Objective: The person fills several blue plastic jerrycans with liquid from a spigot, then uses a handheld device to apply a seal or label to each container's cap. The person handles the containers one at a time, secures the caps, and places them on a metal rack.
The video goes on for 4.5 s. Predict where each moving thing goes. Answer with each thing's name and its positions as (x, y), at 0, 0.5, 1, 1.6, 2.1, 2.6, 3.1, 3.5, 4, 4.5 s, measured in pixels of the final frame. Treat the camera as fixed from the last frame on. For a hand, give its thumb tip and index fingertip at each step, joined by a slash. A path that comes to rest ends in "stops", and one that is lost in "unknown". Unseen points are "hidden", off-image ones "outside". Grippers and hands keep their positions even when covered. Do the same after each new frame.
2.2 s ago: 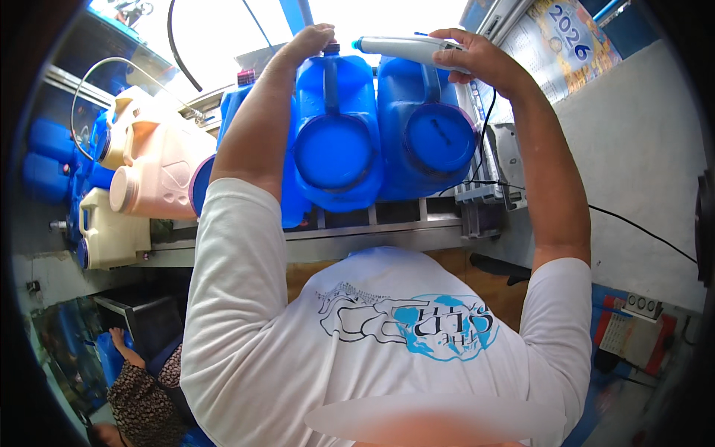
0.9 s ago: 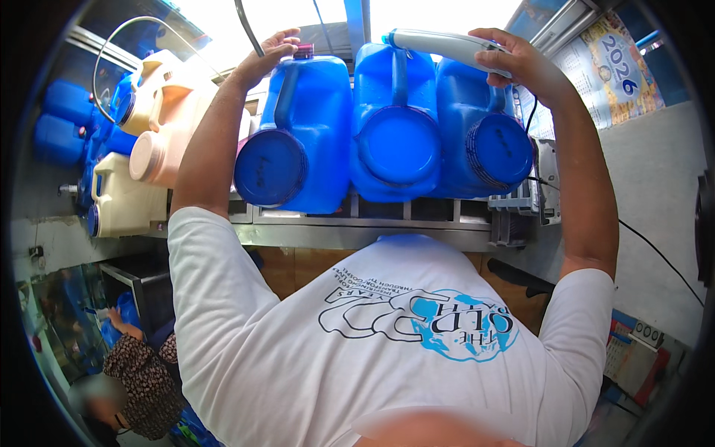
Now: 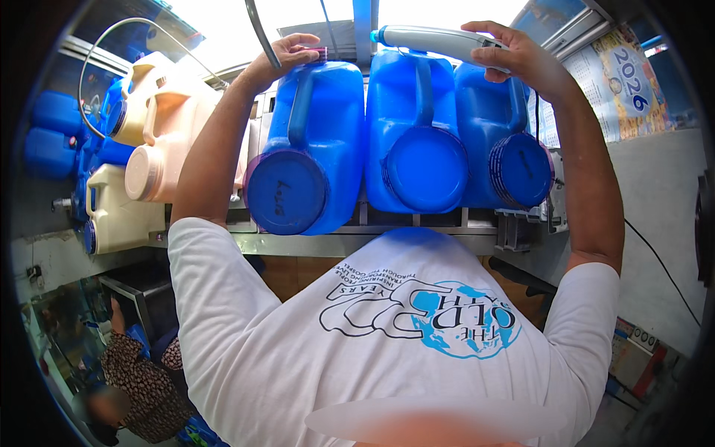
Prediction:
white heat gun with blue nozzle: (438, 41) (405, 47) (390, 53) (386, 51) (389, 51) (391, 53) (392, 57) (397, 62) stops
left hand: (318, 54)/(318, 39) (318, 69)/(316, 50) (318, 73)/(313, 49) (315, 68)/(310, 44) (313, 68)/(313, 44) (309, 70)/(315, 44) (303, 64)/(314, 42) stops
right hand: (472, 56)/(467, 30) (442, 60)/(431, 34) (428, 62)/(416, 35) (425, 59)/(415, 32) (426, 59)/(416, 31) (428, 64)/(414, 33) (434, 69)/(420, 37) (439, 75)/(422, 42) stops

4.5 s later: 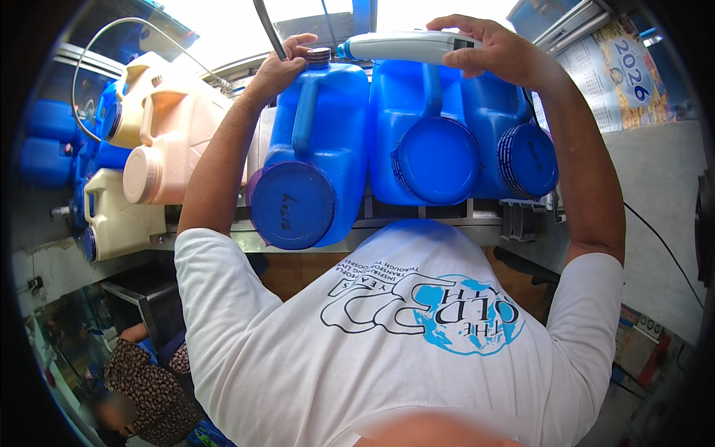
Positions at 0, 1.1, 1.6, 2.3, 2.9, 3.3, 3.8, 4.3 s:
white heat gun with blue nozzle: (408, 47) (402, 54) (529, 127) (603, 204) (585, 204) (583, 197) (585, 204) (583, 213)
left hand: (305, 57)/(314, 36) (297, 56)/(302, 33) (227, 91)/(221, 64) (519, 179)/(536, 113) (511, 171)/(526, 111) (515, 171)/(527, 112) (525, 177)/(507, 99) (518, 178)/(475, 112)
right hand: (447, 65)/(428, 29) (440, 73)/(422, 34) (577, 89)/(562, 43) (609, 240)/(610, 211) (595, 232)/(592, 201) (595, 227)/(591, 195) (595, 236)/(593, 204) (593, 246)/(592, 214)

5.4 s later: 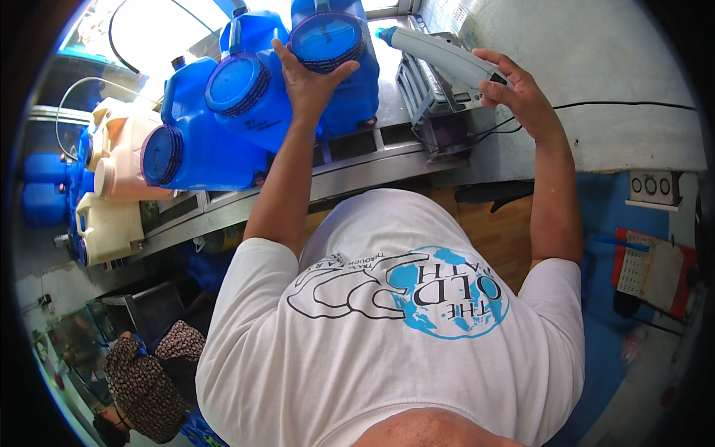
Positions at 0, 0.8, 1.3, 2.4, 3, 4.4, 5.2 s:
white heat gun with blue nozzle: (441, 56) (441, 54) (430, 54) (383, 51) (349, 36) (404, 6) outside
left hand: (355, 67)/(269, 45) (354, 57)/(268, 45) (356, 61)/(269, 48) (356, 62)/(273, 41) (359, 70)/(278, 48) (343, 39)/outside outside
right hand: (480, 85)/(473, 57) (481, 81)/(469, 52) (471, 80)/(459, 47) (431, 72)/(410, 32) (393, 49)/(374, 13) (440, 14)/outside outside

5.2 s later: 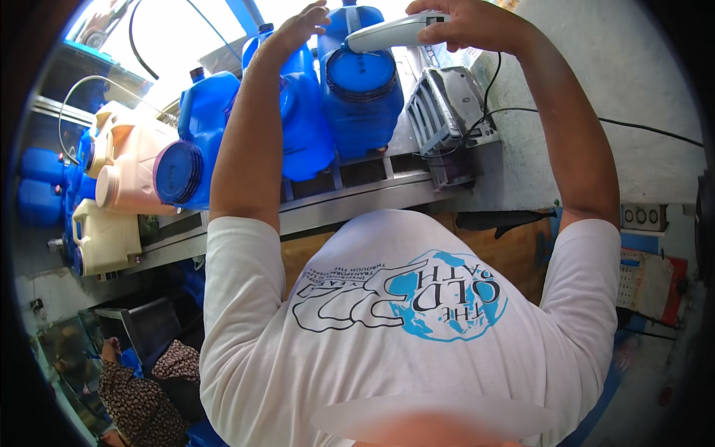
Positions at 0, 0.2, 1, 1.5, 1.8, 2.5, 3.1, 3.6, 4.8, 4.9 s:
white heat gun with blue nozzle: (391, 34) (376, 35) (464, 91) (444, 129) (442, 127) (429, 138) (425, 143) (421, 142) (472, 95) (475, 93)
purple printed plastic shrink seal band: (264, 107) (264, 107) hidden hidden hidden hidden hidden hidden (231, 117) (231, 118)
left hand: (316, 18)/(325, 7) (318, 13)/(327, 4) (294, 75)/(271, 46) (372, 57)/(353, 41) (386, 66)/(372, 37) (375, 59)/(349, 33) (372, 65)/(354, 35) (358, 57)/(340, 33) (230, 129)/(228, 110) (231, 129)/(227, 118)
right hand: (422, 37)/(418, 15) (404, 34)/(401, 12) (506, 112)/(491, 81) (480, 165)/(474, 131) (473, 163)/(471, 134) (464, 172)/(458, 142) (458, 177)/(453, 147) (455, 180)/(452, 148) (483, 116)/(485, 106) (484, 115)/(488, 107)

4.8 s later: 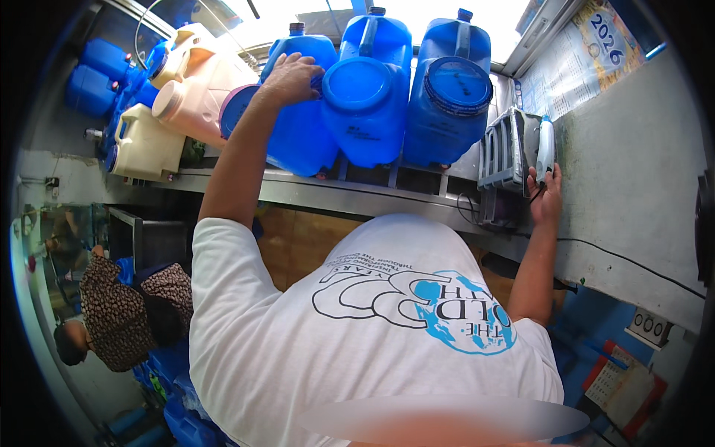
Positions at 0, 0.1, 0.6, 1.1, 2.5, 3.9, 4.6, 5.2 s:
purple printed plastic shrink seal band: (316, 82) (316, 82) (345, 79) (412, 133) (394, 168) (364, 81) (362, 89) (361, 96)
left hand: (313, 92)/(317, 74) (314, 93)/(313, 81) (344, 69)/(348, 69) (352, 103)/(368, 95) (364, 170)/(364, 162) (344, 62)/(336, 56) (376, 69)/(366, 35) (389, 109)/(394, 62)
right hand: (548, 173)/(553, 164) (549, 172)/(555, 166) (470, 134)/(480, 103) (419, 113)/(411, 108) (424, 158)/(419, 158) (381, 74)/(389, 61) (448, 33)/(456, 17) (541, 173)/(563, 169)

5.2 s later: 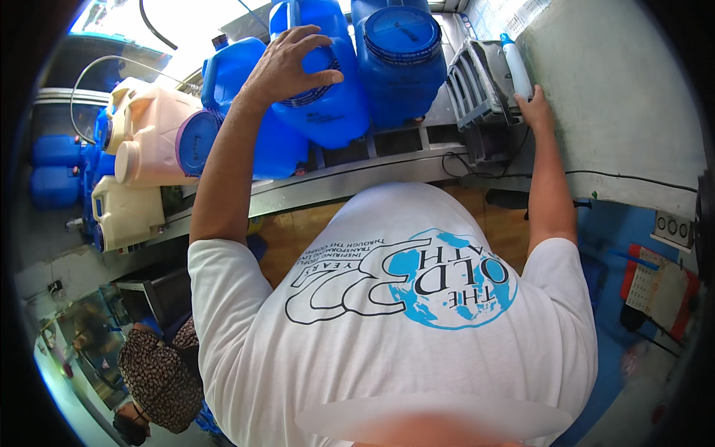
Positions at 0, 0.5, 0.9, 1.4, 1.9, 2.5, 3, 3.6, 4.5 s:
white heat gun with blue nozzle: (516, 69) (515, 67) (461, 112) (420, 113) (404, 100) (412, 104) (371, 63) (330, 33) (293, 22)
left hand: (339, 82)/(327, 35) (334, 78)/(320, 26) (325, 92)/(308, 27) (323, 94)/(319, 33) (319, 90)/(316, 33) (313, 100)/(274, 44) (317, 104)/(261, 63) (324, 106)/(252, 56) (324, 107)/(253, 56)
right hand: (517, 96)/(538, 87) (515, 90)/(514, 84) (501, 156)/(474, 119) (461, 137)/(435, 113) (441, 130)/(426, 101) (451, 137)/(435, 98) (427, 81)/(415, 47) (421, 35)/(411, 2) (391, 13)/outside

